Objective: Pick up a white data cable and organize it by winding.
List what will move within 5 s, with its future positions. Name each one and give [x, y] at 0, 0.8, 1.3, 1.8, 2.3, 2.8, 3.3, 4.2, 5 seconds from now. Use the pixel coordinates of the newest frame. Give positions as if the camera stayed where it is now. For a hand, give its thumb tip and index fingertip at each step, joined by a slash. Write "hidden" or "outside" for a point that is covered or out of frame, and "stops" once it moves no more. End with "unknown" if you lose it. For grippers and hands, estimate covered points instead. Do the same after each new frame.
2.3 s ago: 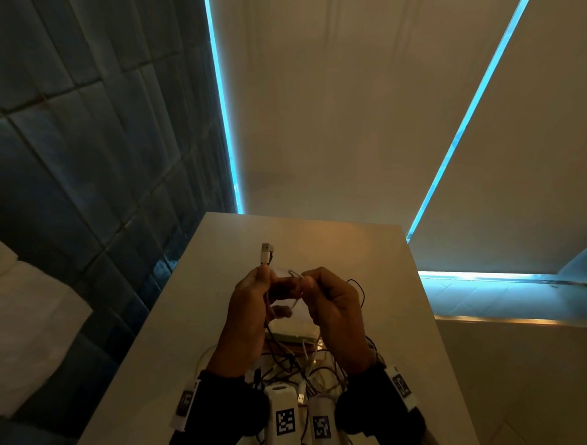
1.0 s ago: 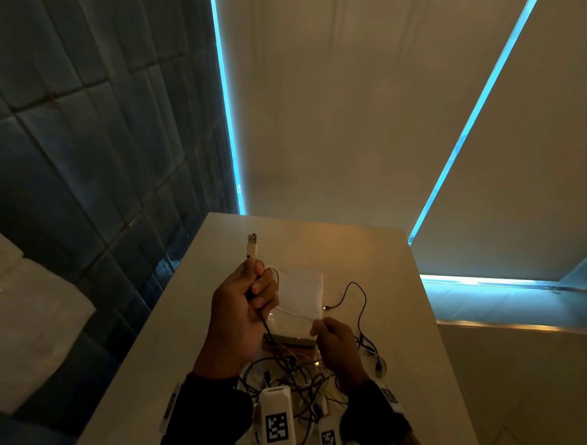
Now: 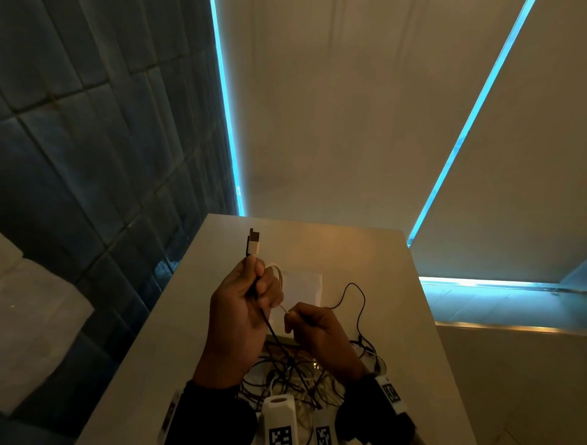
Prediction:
white USB data cable: [279, 284] [272, 286] [263, 281] [270, 278] stops
left hand: [252, 258]/[262, 276] [247, 260]/[253, 275] [246, 260]/[261, 272] [234, 256]/[244, 270] [233, 257]/[240, 271] [249, 262]/[260, 277] [245, 257]/[253, 272] stops
right hand: [289, 313]/[289, 331] [301, 330]/[303, 349] [283, 290]/[281, 309] [289, 325]/[287, 336] [297, 337]/[300, 354] [303, 278]/[294, 291] [288, 312]/[289, 326] [299, 332]/[302, 346] [281, 305]/[282, 322]

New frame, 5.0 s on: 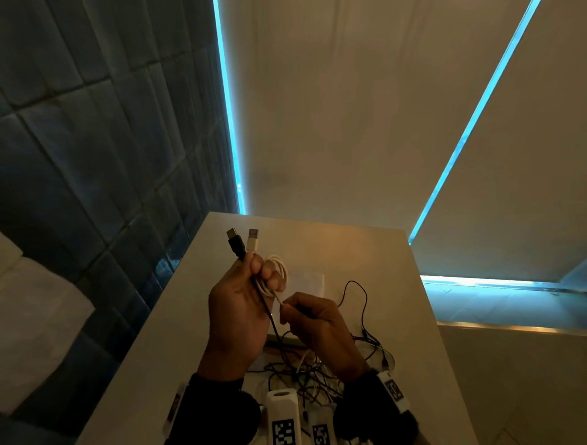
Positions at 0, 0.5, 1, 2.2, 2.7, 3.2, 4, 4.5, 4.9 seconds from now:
black USB cable: [271, 321] [266, 318] [259, 319] [262, 318] [254, 319] [255, 319] [261, 318] [256, 319] [256, 325]
left hand: [248, 255]/[256, 272] [244, 253]/[253, 271] [242, 254]/[249, 273] [240, 252]/[247, 273] [236, 253]/[244, 273] [250, 258]/[259, 276] [244, 253]/[250, 273] [241, 252]/[244, 274] [252, 261]/[256, 279]
right hand: [285, 306]/[286, 324] [291, 325]/[296, 342] [307, 320]/[303, 339] [290, 326]/[289, 340] [295, 336]/[295, 355] [291, 276]/[286, 295] [290, 323]/[292, 340] [294, 335]/[300, 356] [316, 294]/[309, 309]

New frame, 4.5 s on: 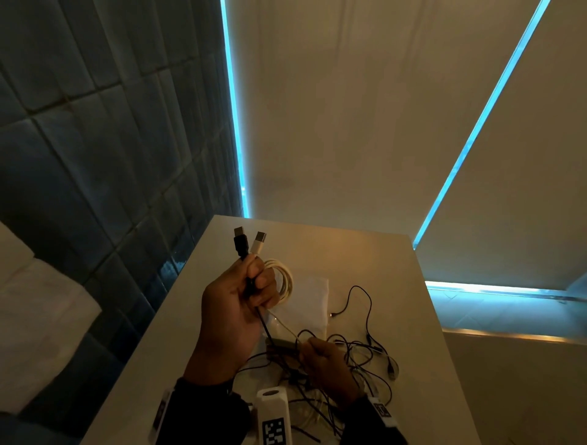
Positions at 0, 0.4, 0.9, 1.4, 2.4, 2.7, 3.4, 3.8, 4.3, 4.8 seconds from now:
white USB data cable: [282, 280] [279, 292] [280, 280] [283, 277] [280, 288] [279, 280] [283, 276] [284, 279] [282, 288] [277, 273]
black USB cable: [263, 323] [263, 329] [271, 316] [269, 317] [264, 325] [275, 326] [270, 318] [264, 321] [264, 325] [271, 315]
left hand: [249, 257]/[252, 278] [259, 265]/[263, 283] [256, 256]/[264, 273] [250, 255]/[255, 273] [258, 264]/[263, 282] [261, 258]/[272, 276] [252, 256]/[256, 277] [252, 256]/[255, 276] [262, 263]/[266, 281] [252, 252]/[258, 271]
right hand: [299, 340]/[305, 361] [321, 299]/[314, 314] [282, 313]/[283, 332] [298, 331]/[297, 344] [308, 281]/[303, 299] [282, 299]/[282, 319] [300, 329]/[298, 341] [300, 335]/[304, 355] [318, 295]/[310, 307] [286, 307]/[285, 326]

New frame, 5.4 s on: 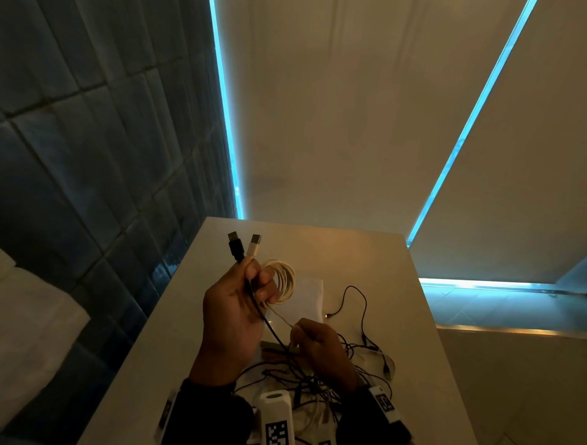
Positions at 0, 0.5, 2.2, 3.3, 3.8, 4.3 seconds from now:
left hand: [245, 260]/[250, 278] [243, 258]/[247, 277] [241, 250]/[246, 267] unknown
right hand: [295, 329]/[296, 345] [310, 327]/[309, 347] [468, 380]/[459, 378] unknown

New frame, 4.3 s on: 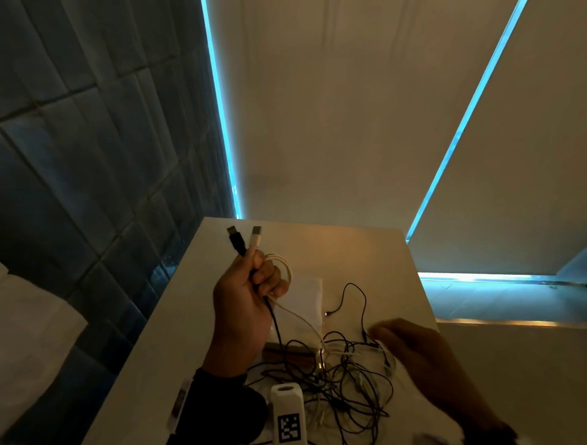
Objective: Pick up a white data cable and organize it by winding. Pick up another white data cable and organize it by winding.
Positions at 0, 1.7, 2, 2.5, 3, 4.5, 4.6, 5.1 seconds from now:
white USB data cable: hidden [315, 308] [316, 323] [278, 318] [270, 324] [291, 338] [296, 338] [300, 328]
black USB cable: hidden [294, 319] [313, 324] [275, 318] [265, 323] [284, 334] [289, 335] [292, 328]
thin off-white data cable: hidden hidden hidden hidden [387, 380] [344, 307] [338, 307] [301, 277]

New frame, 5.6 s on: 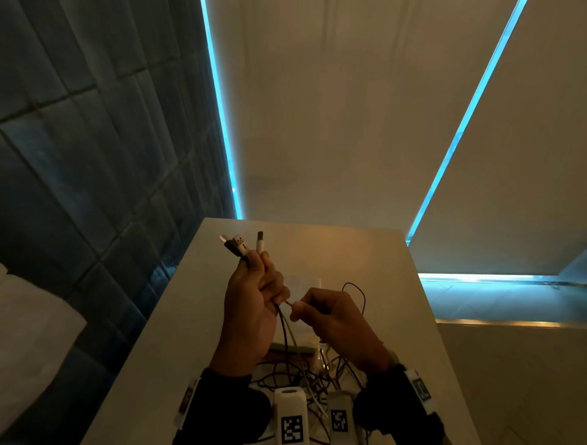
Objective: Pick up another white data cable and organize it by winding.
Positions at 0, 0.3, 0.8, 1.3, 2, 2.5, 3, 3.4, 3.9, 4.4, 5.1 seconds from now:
white USB data cable: [288, 328] [279, 332] [270, 336] [274, 347] [277, 337] [271, 343] [269, 347] [283, 339] [280, 342] [277, 341] [276, 348]
black USB cable: [283, 328] [272, 330] [262, 330] [268, 342] [270, 333] [263, 337] [263, 341] [278, 333] [273, 336] [271, 337] [269, 339]
thin off-white data cable: [288, 303] [286, 306] [283, 317] [291, 276] [280, 290] [277, 296] [278, 297] [279, 285] [280, 288] [284, 289] [285, 274]
left hand: [256, 250]/[271, 263] [259, 253]/[271, 269] [236, 254]/[242, 271] [252, 261]/[262, 284] [248, 257]/[257, 272] [250, 258]/[259, 271] [254, 263]/[262, 277] [257, 266]/[273, 273] [252, 260]/[260, 275] [257, 260]/[264, 275] [256, 265]/[264, 278]
right hand: [294, 301]/[294, 318] [299, 306]/[298, 326] [306, 323]/[308, 344] [311, 280]/[308, 294] [291, 312]/[295, 335] [305, 330]/[310, 350] [326, 323]/[321, 339] [297, 293]/[295, 317] [293, 326]/[297, 346] [300, 334]/[304, 350] [313, 285]/[308, 304]

